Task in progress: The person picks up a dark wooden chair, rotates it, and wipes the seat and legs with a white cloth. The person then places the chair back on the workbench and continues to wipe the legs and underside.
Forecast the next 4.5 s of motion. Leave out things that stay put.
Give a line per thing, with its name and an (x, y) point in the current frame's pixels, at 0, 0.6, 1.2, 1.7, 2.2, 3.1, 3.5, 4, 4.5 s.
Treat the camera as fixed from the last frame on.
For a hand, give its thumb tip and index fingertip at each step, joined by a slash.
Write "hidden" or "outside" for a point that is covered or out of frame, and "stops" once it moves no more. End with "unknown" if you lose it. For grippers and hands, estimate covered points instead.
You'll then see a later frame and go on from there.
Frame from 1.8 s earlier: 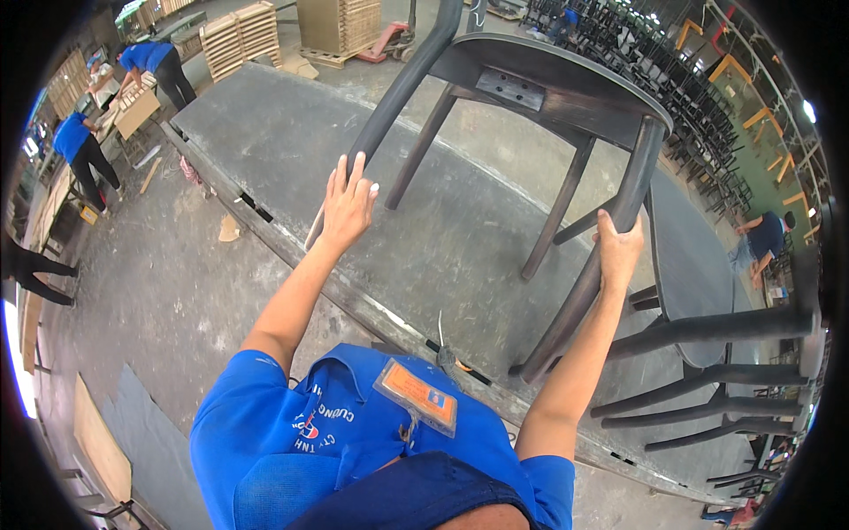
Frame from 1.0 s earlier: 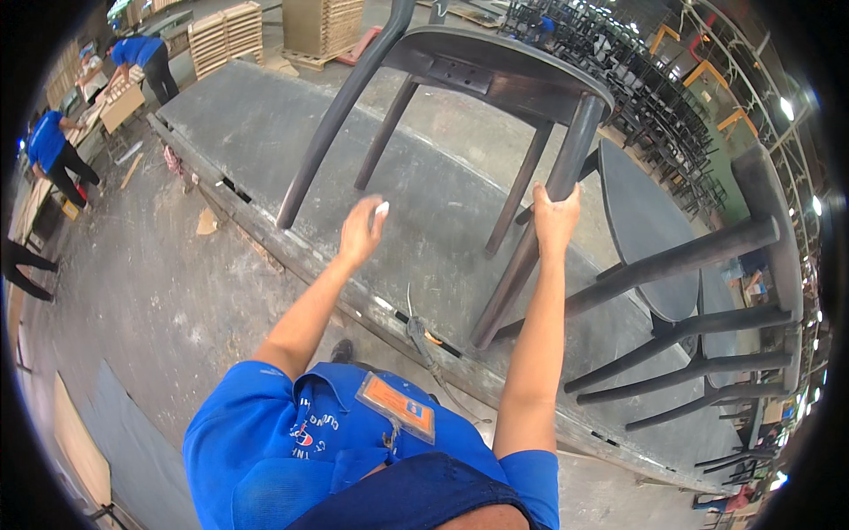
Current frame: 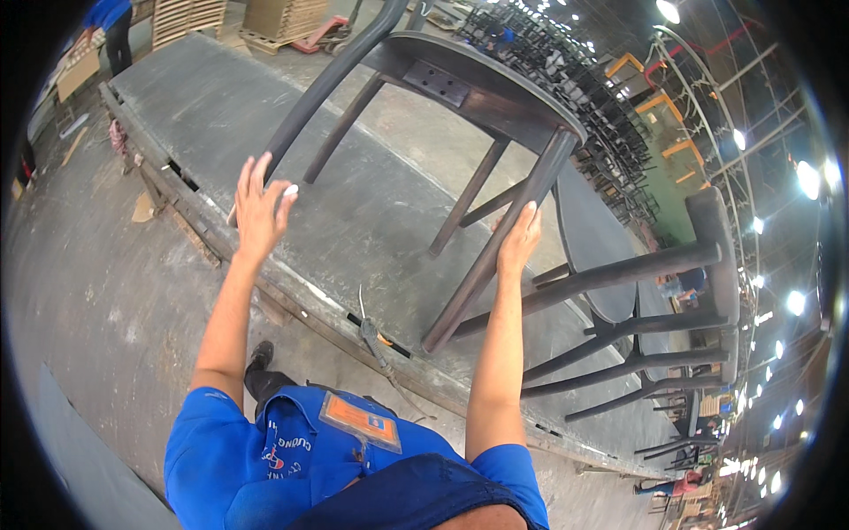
dark wooden chair: (471, 99) (464, 92) (458, 84) (462, 84) (459, 86) (452, 86) (464, 87) (462, 79) (459, 76)
small white chalk piece: (291, 191) (300, 162) (303, 158) (301, 159) (297, 161) (294, 154) (295, 220) (272, 305) (301, 306)
left hand: (288, 196)/(283, 186) (296, 166)/(295, 156) (298, 162)/(296, 152) (298, 162)/(295, 155) (293, 164)/(292, 155) (293, 160)/(290, 148) (296, 226)/(294, 217) (273, 303)/(270, 306) (300, 308)/(297, 307)
right hand: (532, 204)/(518, 206) (564, 156)/(584, 162) (571, 154)/(583, 154) (575, 152)/(585, 158) (576, 149)/(580, 162) (526, 193)/(553, 199) (501, 201)/(508, 204) (510, 180)/(517, 180) (496, 198)/(504, 196)

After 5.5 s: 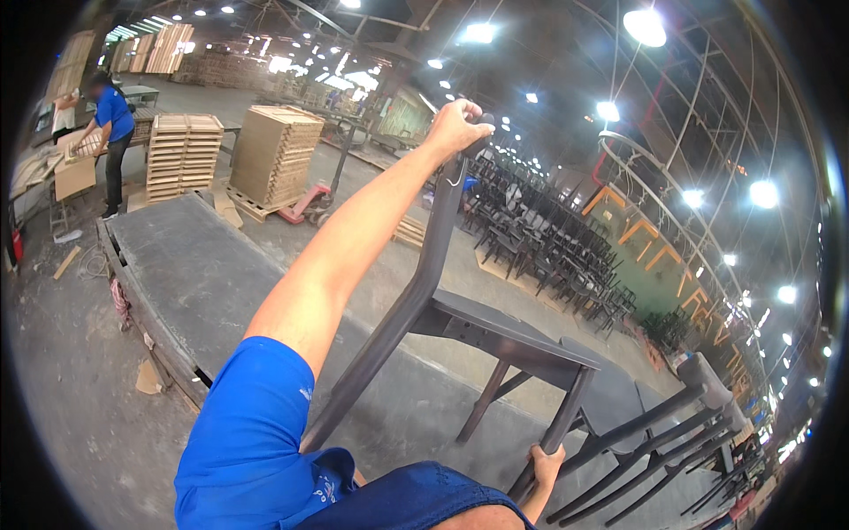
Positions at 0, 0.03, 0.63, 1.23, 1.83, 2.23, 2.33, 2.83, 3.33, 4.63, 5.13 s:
dark wooden chair: (497, 338) (496, 337) (495, 327) (495, 326) (497, 322) (494, 322) (496, 323) (497, 326) (490, 307) (487, 334) (483, 301)
small white chalk piece: hidden hidden hidden hidden (467, 96) (471, 102) (469, 100) (409, 164) (360, 224) (200, 375) (200, 375)
left hand: (487, 131)/(474, 116) (488, 132)/(475, 116) (478, 126)/(475, 106) (480, 122)/(474, 106) (476, 133)/(479, 107) (468, 135)/(484, 116) (468, 137)/(484, 115) (456, 128)/(479, 108) (395, 276)/(400, 264) (316, 491)/(308, 487) (302, 499)/(301, 495)
right hand: (535, 445)/(542, 443) (535, 446)/(542, 444) (534, 441)/(541, 438) (534, 440)/(541, 436) (535, 435)/(542, 432) (534, 436)/(542, 433) (534, 437)/(542, 434) (532, 438)/(540, 437) (537, 412)/(542, 414) (539, 349)/(543, 353) (533, 384)/(537, 385)

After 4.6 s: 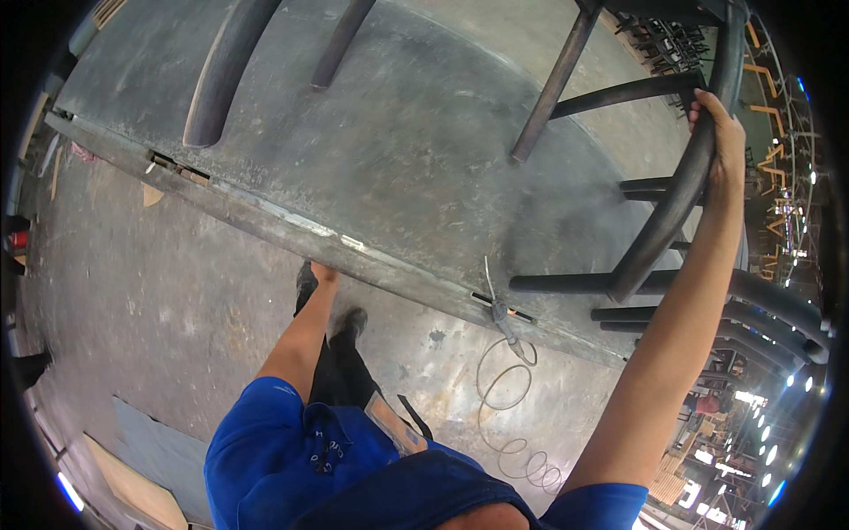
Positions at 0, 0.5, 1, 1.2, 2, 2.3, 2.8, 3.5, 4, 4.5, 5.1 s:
dark wooden chair: (604, 20) outside (713, 60) (697, 244) (353, 473) outside outside outside outside outside outside
left hand: (330, 245)/(322, 240) (302, 273)/(301, 267) unknown
right hand: (696, 89)/(697, 99) (684, 146)/(685, 149) (592, 260)/(611, 252) (529, 330)/(551, 308) (603, 381)/(563, 325) (539, 491)/(515, 431) unknown

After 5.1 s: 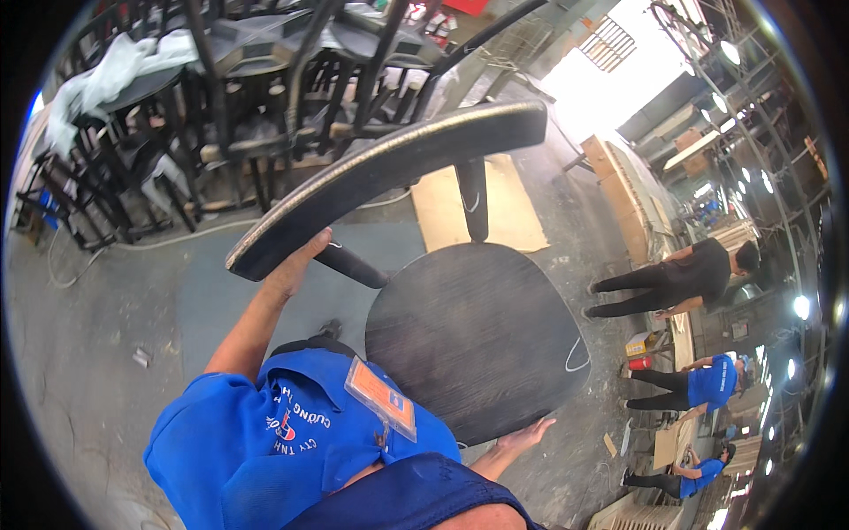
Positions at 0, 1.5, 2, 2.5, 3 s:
dark wooden chair: (475, 338) (580, 152) (580, 146) (560, 140) (534, 148)
left hand: (326, 233)/(325, 221) (541, 100)/(538, 99) (549, 101)/(547, 99) (543, 98)/(540, 95) (520, 108)/(517, 106)
right hand: (558, 420)/(545, 399) (620, 208)/(609, 214) (614, 187)/(601, 196) (584, 177)/(570, 182) (551, 184)/(538, 192)

